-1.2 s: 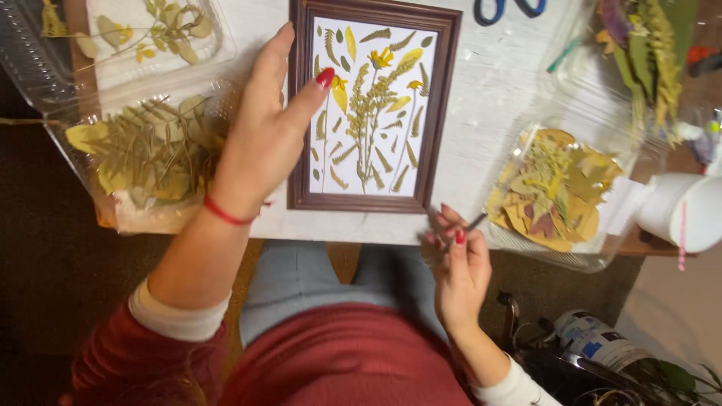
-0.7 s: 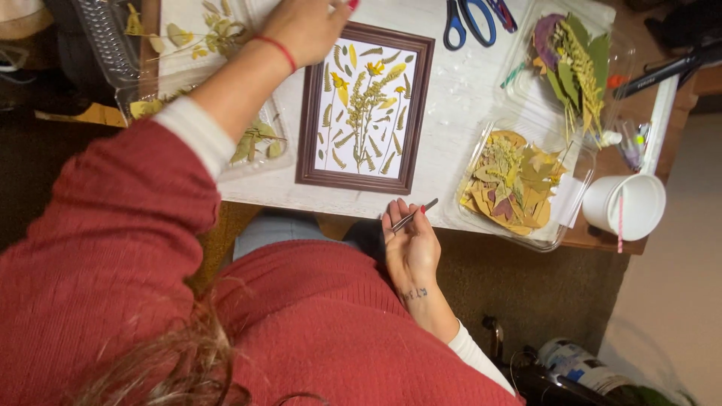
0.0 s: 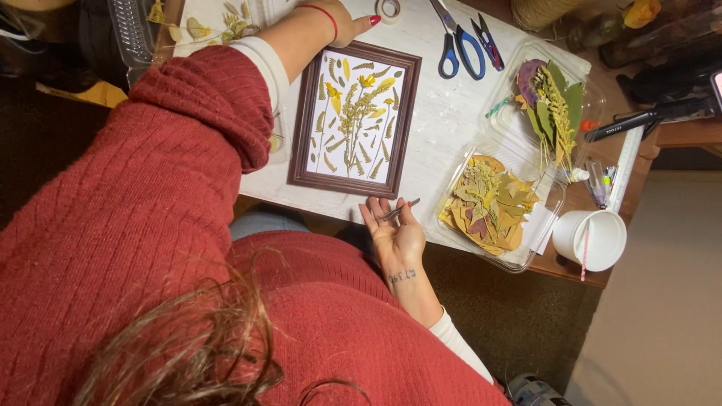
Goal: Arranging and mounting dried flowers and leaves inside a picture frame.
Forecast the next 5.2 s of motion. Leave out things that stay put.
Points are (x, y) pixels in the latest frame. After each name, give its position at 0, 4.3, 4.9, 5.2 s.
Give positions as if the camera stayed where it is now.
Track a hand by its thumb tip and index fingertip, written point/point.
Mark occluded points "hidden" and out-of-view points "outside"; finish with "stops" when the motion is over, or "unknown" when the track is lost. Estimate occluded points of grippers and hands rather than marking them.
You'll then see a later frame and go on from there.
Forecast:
brown picture frame with pressed flowers: (354, 118) (368, 31) (350, 94) (355, 110)
metal tweezers: (398, 210) (395, 143) (382, 193) (382, 204)
left hand: (377, 19)/(335, 25) outside (377, 5)/outside (370, 32)/(376, 26)
right hand: (406, 208)/(396, 198) (402, 138)/(392, 131) (389, 186)/(379, 183) (385, 197)/(377, 194)

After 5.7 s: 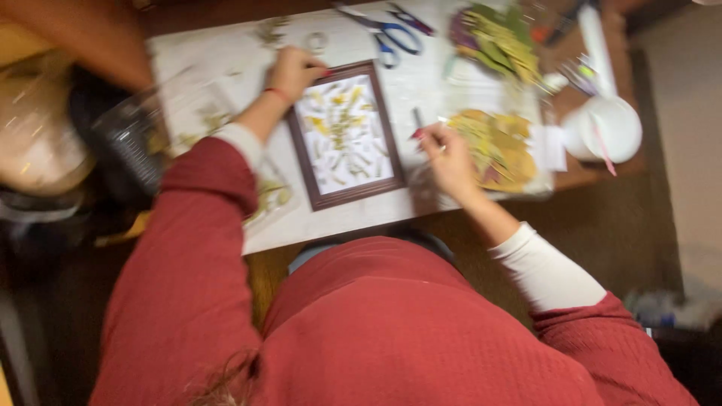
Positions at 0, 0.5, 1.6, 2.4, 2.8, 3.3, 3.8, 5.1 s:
brown picture frame with pressed flowers: (343, 135) outside stops
metal tweezers: (420, 124) (387, 95) hidden hidden hidden hidden hidden hidden
clear glass pane: hidden hidden hidden outside outside outside (38, 372) (373, 167)
bent metal wire clip: hidden hidden hidden outside outside outside outside (378, 125)
left hand: (321, 73)/(320, 68) (275, 211)/(277, 206) outside outside outside outside outside (359, 165)/(371, 121)
right hand: (416, 139)/(413, 139) (386, 111)/(376, 93) outside outside outside outside (70, 290)/(47, 308) (387, 152)/(386, 138)

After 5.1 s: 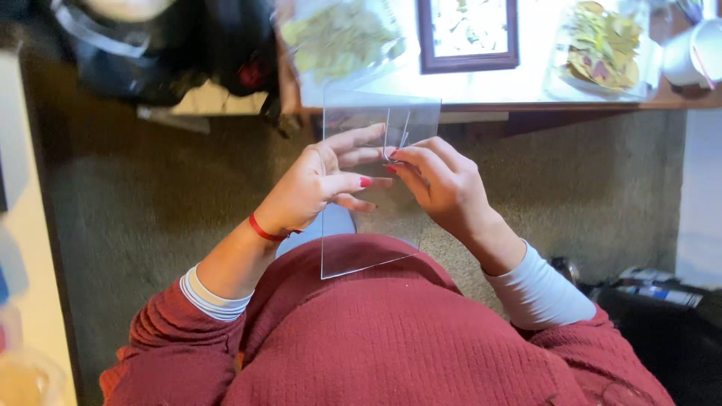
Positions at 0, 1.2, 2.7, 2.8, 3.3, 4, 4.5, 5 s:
clear glass pane: (378, 184) (497, 18) outside outside outside (463, 2) (466, 6) (469, 6)
bent metal wire clip: (395, 138) outside outside outside outside outside outside outside
left hand: (362, 180)/(382, 125) (485, 17)/outside outside outside outside (463, 9)/outside (463, 13)/outside (462, 16)/outside
right hand: (397, 167)/(400, 152) (502, 4)/outside outside outside outside outside outside outside

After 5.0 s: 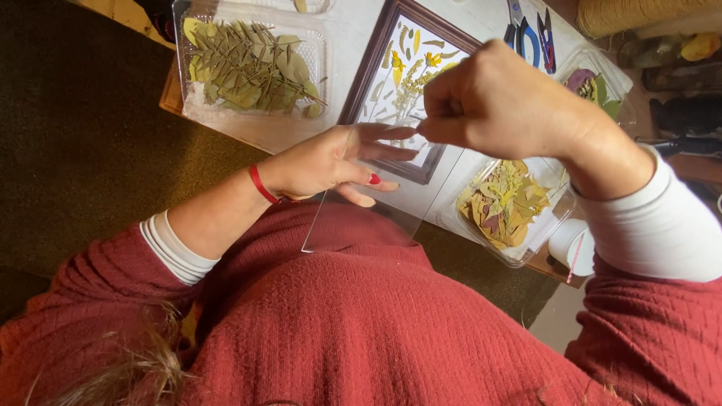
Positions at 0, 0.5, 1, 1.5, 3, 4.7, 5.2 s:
clear glass pane: (384, 169) (390, 170) (379, 174) (403, 120) (431, 100) (435, 95) (438, 81)
bent metal wire clip: (417, 120) (441, 128) (460, 135) (475, 141) (479, 161) (487, 151) (508, 127)
left hand: (371, 175)/(399, 146) (367, 181)/(413, 135) (363, 173)/(391, 128) (357, 110)/(368, 58) (413, 23)/(412, 24) unknown
right hand: (428, 129)/(445, 128) (419, 93)/(436, 88) (484, 9)/(485, 7) (439, 162)/(450, 150) (443, 166)/(458, 164) (449, 158)/(463, 153) (476, 132)/(486, 132)

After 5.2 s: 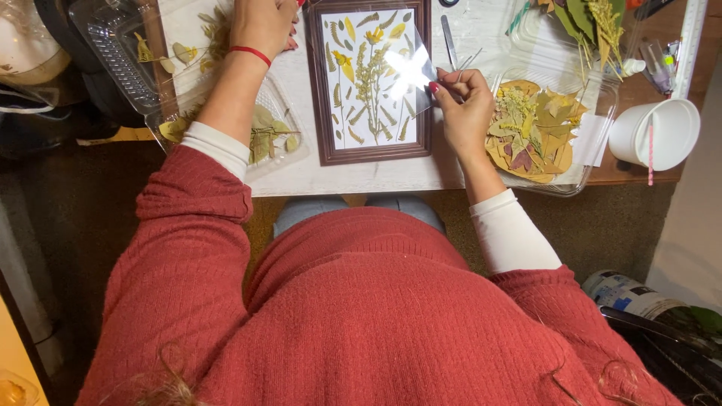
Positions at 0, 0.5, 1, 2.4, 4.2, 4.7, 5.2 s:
bent metal wire clip: (467, 61) (427, 119) (400, 158) hidden hidden outside outside
strip of clear tape: hidden hidden (392, 130) (263, 156) (273, 149) (302, 163) (334, 175)
left hand: (296, 1)/(293, 16) (366, 61)/(368, 34) (395, 112)/(395, 106) (242, 174)/(243, 151) (250, 162)/(254, 147) (275, 152)/(272, 140) (313, 157)/(309, 145)
right hand: (436, 85)/(446, 80) (426, 119)/(432, 131) (420, 174)/(431, 177) outside outside (683, 96)/(692, 86) (669, 144)/(672, 139)

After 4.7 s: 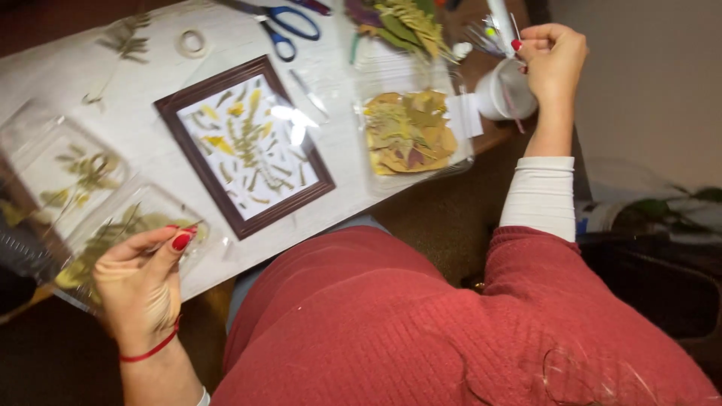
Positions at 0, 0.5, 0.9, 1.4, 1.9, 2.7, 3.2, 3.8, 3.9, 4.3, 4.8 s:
bent metal wire clip: (513, 32) (633, 66) (616, 72) (692, 206) stops
strip of clear tape: (212, 239) (249, 236) (261, 240) (281, 209) (316, 208) hidden hidden hidden hidden hidden hidden
left hand: (179, 241)/(172, 231) (220, 230)/(210, 221) (231, 226)/(221, 218) (258, 200)/(247, 185) (280, 202)/(283, 187) (209, 161)/(200, 149) (273, 198)/(220, 122) (190, 162)/(202, 126) (187, 159)/(196, 126) (216, 156)/(189, 85) (123, 164)/(125, 148)
right hand: (519, 46)/(521, 36) (537, 84)/(536, 79) (527, 85)/(528, 81) (529, 72)/(531, 63) (329, 207)/(328, 204) (251, 240)/(268, 136) (273, 206)/(254, 190) (203, 237)/(174, 142) (203, 211)/(171, 131) (232, 170)/(219, 144) (284, 37)/(272, 33)

